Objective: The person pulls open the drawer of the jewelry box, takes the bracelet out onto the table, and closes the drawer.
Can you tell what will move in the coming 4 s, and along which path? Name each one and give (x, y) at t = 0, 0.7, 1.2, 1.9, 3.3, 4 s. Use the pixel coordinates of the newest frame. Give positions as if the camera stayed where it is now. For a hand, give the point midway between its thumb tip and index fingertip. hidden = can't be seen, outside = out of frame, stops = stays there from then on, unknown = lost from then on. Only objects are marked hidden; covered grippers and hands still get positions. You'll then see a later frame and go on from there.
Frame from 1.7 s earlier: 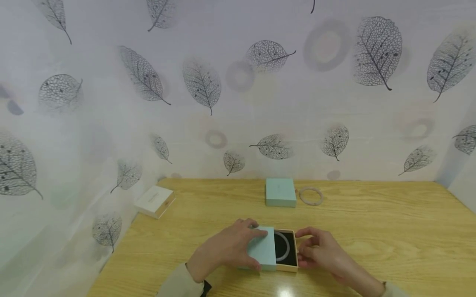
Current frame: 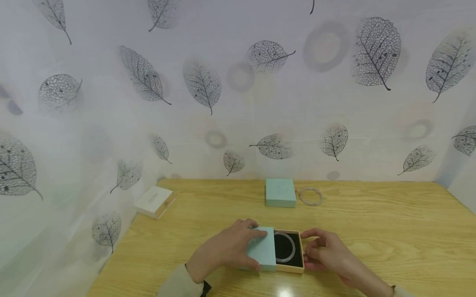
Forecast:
pale lavender bangle bracelet: (282, 247) (282, 247) (282, 247) (282, 247) (282, 247) (292, 249)
right hand: (304, 246) (306, 245) (307, 246) (309, 246) (315, 247) (303, 246)

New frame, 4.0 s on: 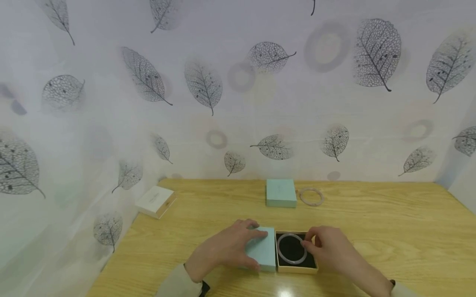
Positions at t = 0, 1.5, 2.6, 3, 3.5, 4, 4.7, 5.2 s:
pale lavender bangle bracelet: (292, 248) (296, 245) (296, 239) (293, 230) (285, 219) (278, 213) (263, 211) (263, 211)
right hand: (303, 246) (305, 238) (304, 231) (302, 222) (294, 211) (288, 205) (272, 203) (266, 201)

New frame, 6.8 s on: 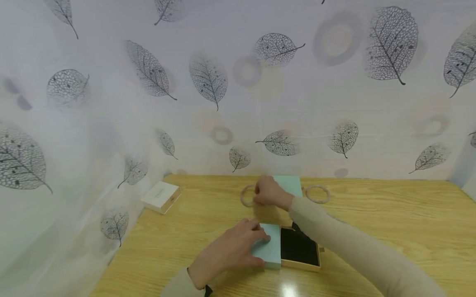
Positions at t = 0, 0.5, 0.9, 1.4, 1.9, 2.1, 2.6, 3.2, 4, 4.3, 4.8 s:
right hand: (260, 201) (254, 200) (250, 194) (253, 196) unknown

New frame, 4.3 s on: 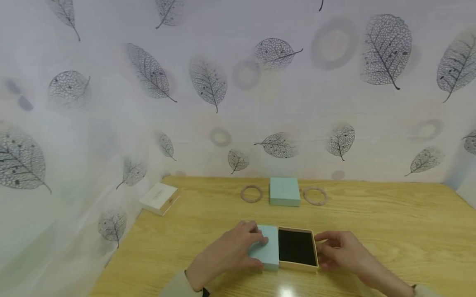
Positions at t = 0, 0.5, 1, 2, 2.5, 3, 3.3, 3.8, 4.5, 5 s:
right hand: (316, 245) (316, 246) (314, 245) (312, 244) (310, 244) (308, 243) (306, 243) (304, 243) (300, 244) (298, 243)

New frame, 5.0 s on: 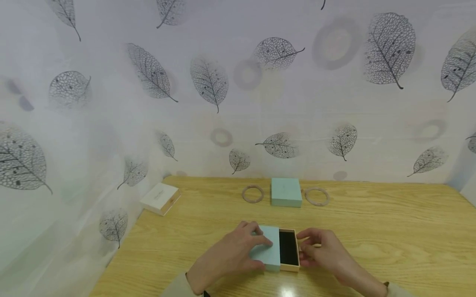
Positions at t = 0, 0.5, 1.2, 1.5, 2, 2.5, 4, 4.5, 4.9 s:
light blue jewelry box with sliding drawer: (271, 248) (269, 249) (268, 248) (267, 249) (266, 249) (264, 248) (262, 248) (262, 248) (257, 242)
right hand: (299, 244) (295, 244) (292, 243) (290, 243) (288, 242) (285, 242) (281, 241) (286, 239) (304, 239)

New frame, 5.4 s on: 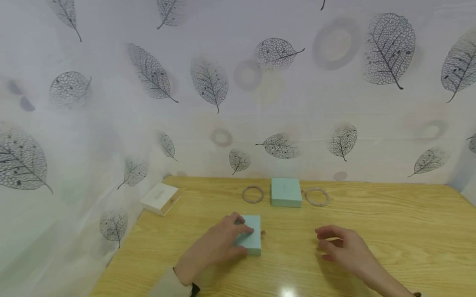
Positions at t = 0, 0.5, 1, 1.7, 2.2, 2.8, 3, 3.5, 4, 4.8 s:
light blue jewelry box with sliding drawer: (245, 234) (234, 226) (232, 222) (228, 212) (227, 206) (227, 202) (227, 202) (227, 200) (227, 196) (227, 195)
left hand: (250, 243) (239, 233) (236, 228) (232, 219) (231, 213) (230, 208) (230, 208) (229, 206) (229, 202) (230, 201)
right hand: (317, 237) (322, 239) (325, 239) (327, 241) (326, 242) stops

